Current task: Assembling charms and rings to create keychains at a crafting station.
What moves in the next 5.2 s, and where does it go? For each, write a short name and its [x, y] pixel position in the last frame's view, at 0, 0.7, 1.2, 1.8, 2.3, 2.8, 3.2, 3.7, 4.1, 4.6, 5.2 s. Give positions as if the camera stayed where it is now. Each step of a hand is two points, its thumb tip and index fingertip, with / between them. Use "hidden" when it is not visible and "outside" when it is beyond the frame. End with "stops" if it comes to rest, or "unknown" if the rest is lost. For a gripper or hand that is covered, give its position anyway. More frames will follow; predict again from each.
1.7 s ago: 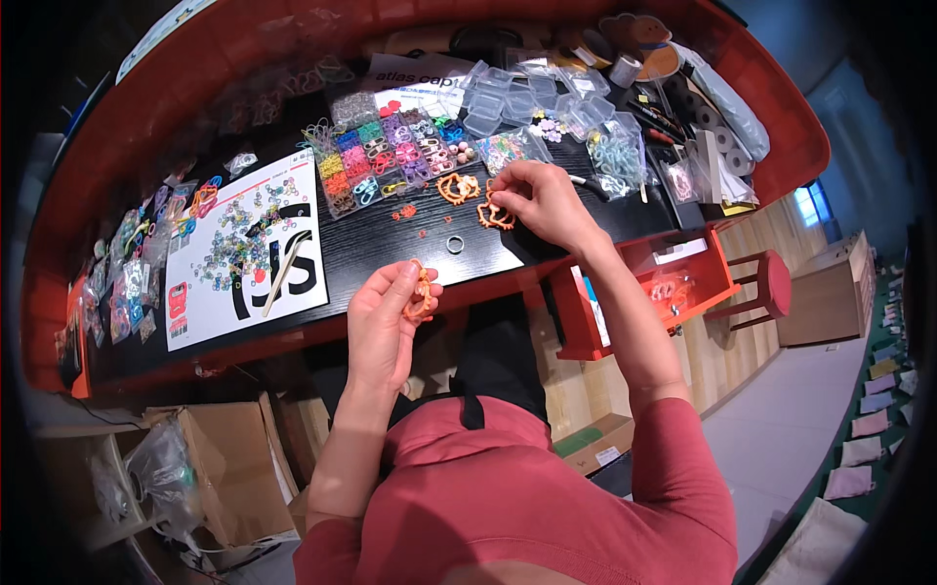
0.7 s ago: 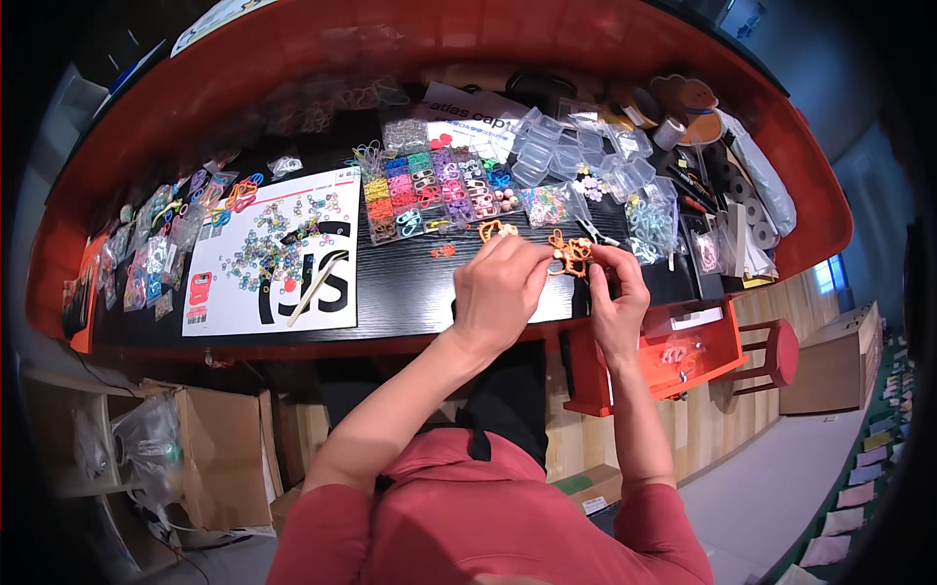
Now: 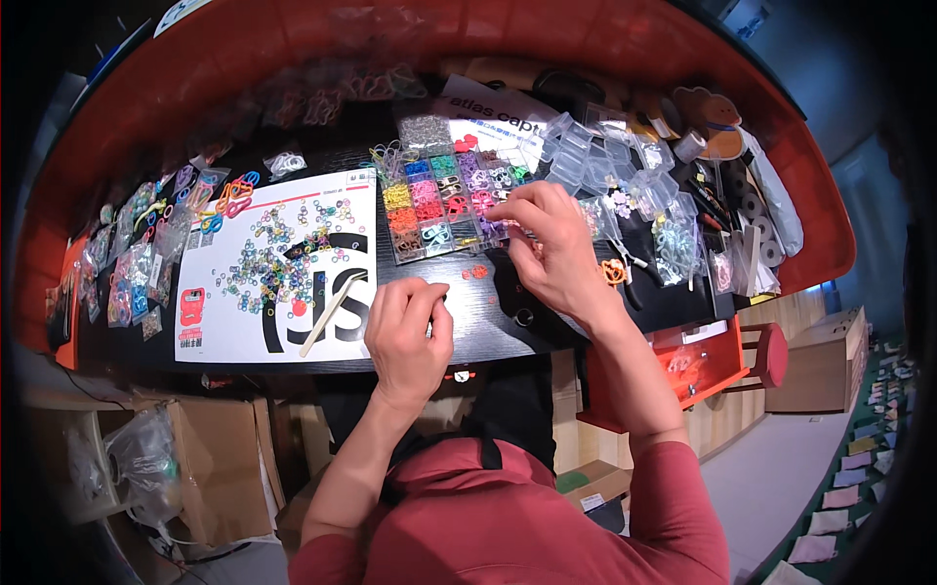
left hand: [433, 303]/[439, 289] [438, 309]/[446, 296] [438, 311]/[445, 295] [404, 273]/[404, 254] [398, 270]/[402, 254] [410, 280]/[417, 265] [427, 283]/[434, 270] [411, 271]/[416, 257] stops
right hand: [516, 234]/[503, 220] [470, 245]/[481, 236] [529, 165]/[521, 159] [546, 162]/[544, 157] [695, 178]/[689, 171] [636, 306]/[649, 265] [633, 291]/[653, 261] [553, 241]/[536, 229] [560, 243]/[535, 222] [521, 220]/[517, 207] [521, 223]/[520, 218]

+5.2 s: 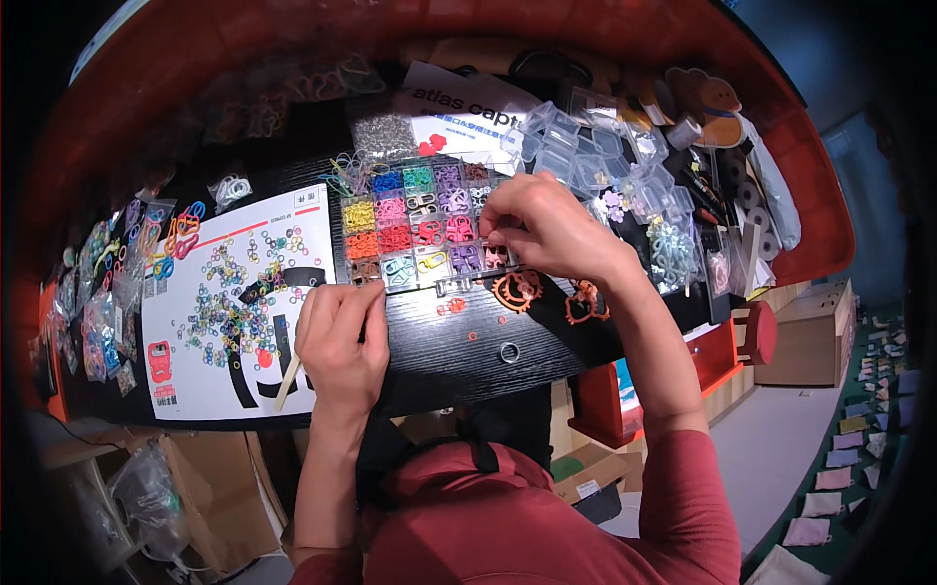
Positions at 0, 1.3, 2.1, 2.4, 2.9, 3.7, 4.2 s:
bunch of small orange jump rings: [452, 306] [452, 306] [452, 306] [452, 306] [452, 306] [447, 376] [445, 407]
left hand: [374, 299]/[375, 288] [451, 327]/[439, 302] [443, 320]/[441, 286] [439, 338]/[436, 299] [462, 402]/[493, 401] [436, 386]/[464, 382] [440, 381]/[467, 378]
right hand: [501, 237]/[499, 232] [534, 304]/[537, 294] [486, 312]/[484, 278] [472, 323]/[472, 285] [493, 302]/[485, 279] [448, 382]/[440, 358] [462, 377]/[469, 337]

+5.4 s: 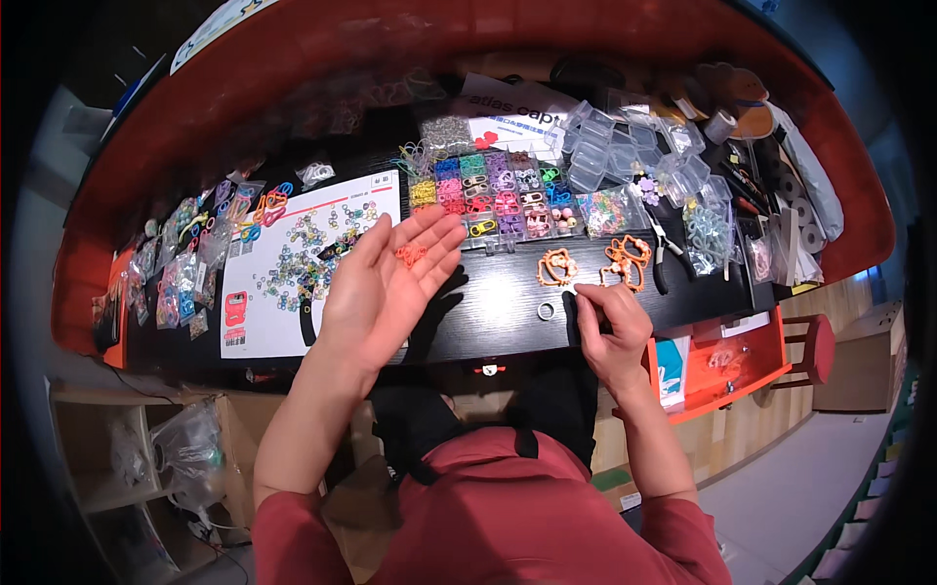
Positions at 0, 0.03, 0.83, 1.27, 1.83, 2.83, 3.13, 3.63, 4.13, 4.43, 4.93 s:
orange cartoon charm: [556, 268] [556, 268] [556, 268] [556, 268] [556, 268] [543, 274] [538, 279] [535, 277] [543, 283] [544, 273] [551, 262]
bunch of small orange jump rings: [410, 254] [412, 251] [392, 184] hidden hidden hidden hidden hidden hidden hidden hidden
left hand: [388, 224]/[439, 221] [387, 212]/[438, 208] [362, 154]/[412, 158] [370, 159]/[428, 161] [385, 159]/[431, 163] [534, 281]/[535, 269] [520, 281]/[533, 272] [517, 278]/[532, 273] [518, 284]/[535, 276] [520, 281]/[539, 268] [541, 285]/[545, 258]
right hand: [581, 298]/[582, 289] [580, 300]/[581, 289] [579, 300]/[581, 290] [580, 302]/[582, 292] [571, 298]/[587, 267] [554, 285]/[555, 266] [579, 206]/[554, 193] [566, 206]/[548, 193] [590, 209]/[564, 198] [581, 247]/[556, 227] [575, 261]/[574, 254]

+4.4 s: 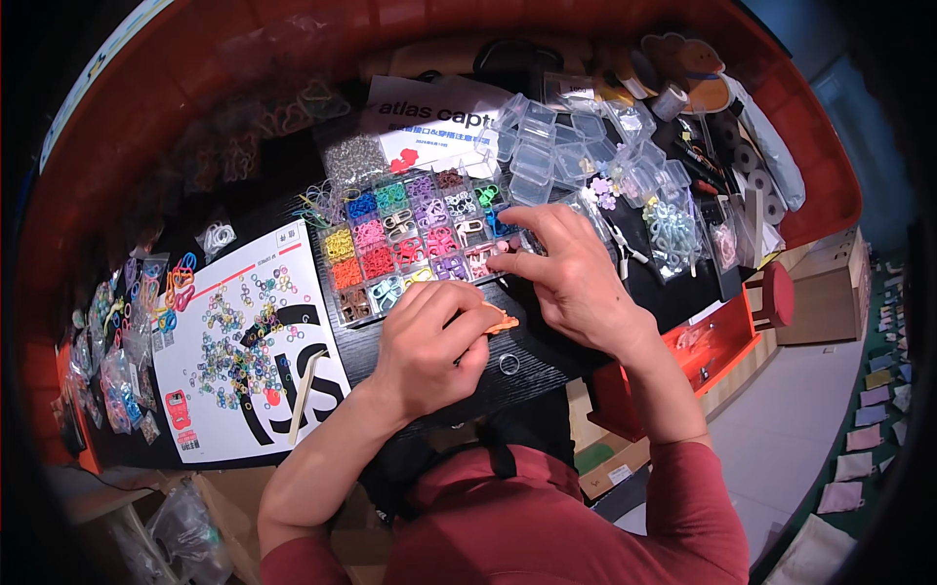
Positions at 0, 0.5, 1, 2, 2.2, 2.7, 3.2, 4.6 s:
orange cartoon charm: [501, 322] [506, 306] [490, 303] [453, 301] [475, 311] [489, 334] [477, 328] [471, 311]
silver metal ring: [508, 364] [508, 364] [508, 364] [518, 354] [538, 308] hidden hidden [503, 292]
left hand: [474, 332]/[494, 318] [498, 333]/[499, 303] [480, 305]/[491, 298] [453, 313]/[460, 303] [468, 324]/[477, 311] [495, 346]/[490, 324] [495, 340]/[480, 312] [478, 327]/[486, 295]
right hand: [537, 277]/[505, 260] [534, 299]/[532, 291] [518, 306]/[519, 296] [519, 367]/[519, 342] [553, 311]/[547, 288] [534, 196]/[533, 174] [529, 199]/[538, 175] [621, 291]/[629, 265]

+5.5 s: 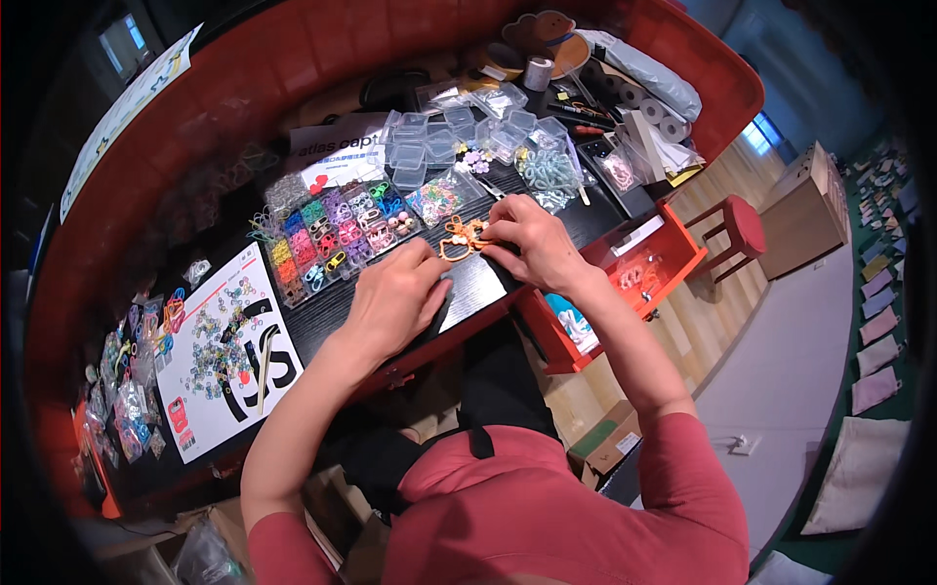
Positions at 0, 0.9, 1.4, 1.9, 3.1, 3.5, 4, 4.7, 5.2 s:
orange cartoon charm: [458, 246] [429, 232] [454, 278] [445, 300] [434, 286] [435, 288] [428, 289] [409, 289] [434, 267]
orange cartoon charm: [473, 231] [464, 261] [459, 279] [448, 305] [449, 289] [454, 288] [435, 288] [461, 281] [474, 278]
left hand: [446, 284]/[444, 270] [420, 232]/[415, 231] [439, 257]/[424, 245] [434, 270]/[426, 260] [400, 270]/[415, 259] [417, 286]/[417, 269] [409, 275]/[411, 263] [382, 268]/[397, 256] [385, 265]/[386, 251]
right hand: [491, 246]/[493, 238] [433, 275]/[435, 257] [441, 302]/[446, 257] [434, 313]/[441, 283] [430, 308]/[434, 265] [436, 303]/[442, 273] [447, 270]/[439, 265] [458, 254]/[446, 261] [441, 273]/[445, 269]

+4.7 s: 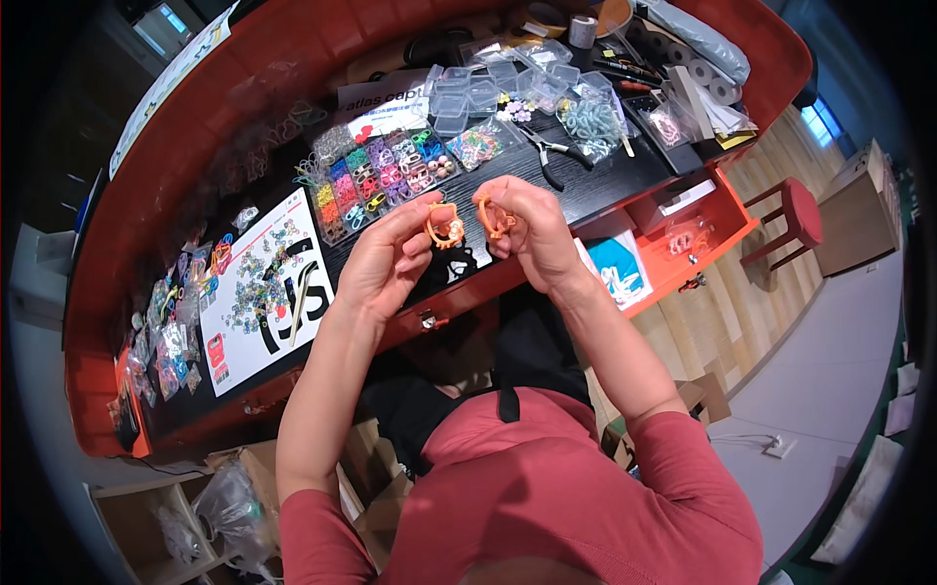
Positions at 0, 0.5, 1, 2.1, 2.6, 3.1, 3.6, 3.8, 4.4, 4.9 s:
orange cartoon charm: [445, 227] [467, 204] [435, 233] [434, 244] [437, 248] [424, 259] [413, 261] [423, 257] [416, 250] [393, 263]
orange cartoon charm: [495, 219] [510, 218] hidden [476, 232] [470, 237] [435, 278] [416, 287] [425, 282] [470, 230] [459, 239]
left hand: [419, 206]/[437, 197] [421, 201]/[425, 191] [418, 208]/[440, 201] [421, 216]/[440, 210] [412, 212]/[448, 212] [400, 241]/[430, 224] [381, 247]/[405, 225] [399, 244]/[422, 225] [379, 228]/[417, 215] [352, 228]/[398, 216]
right hand: [492, 193]/[481, 200] [477, 212]/[481, 209] [460, 252]/[455, 240] [483, 216]/[475, 209] [471, 225]/[466, 220] [452, 254]/[446, 235] [443, 269]/[435, 266] [444, 269]/[436, 269] [492, 226]/[482, 226] [481, 228]/[471, 226]

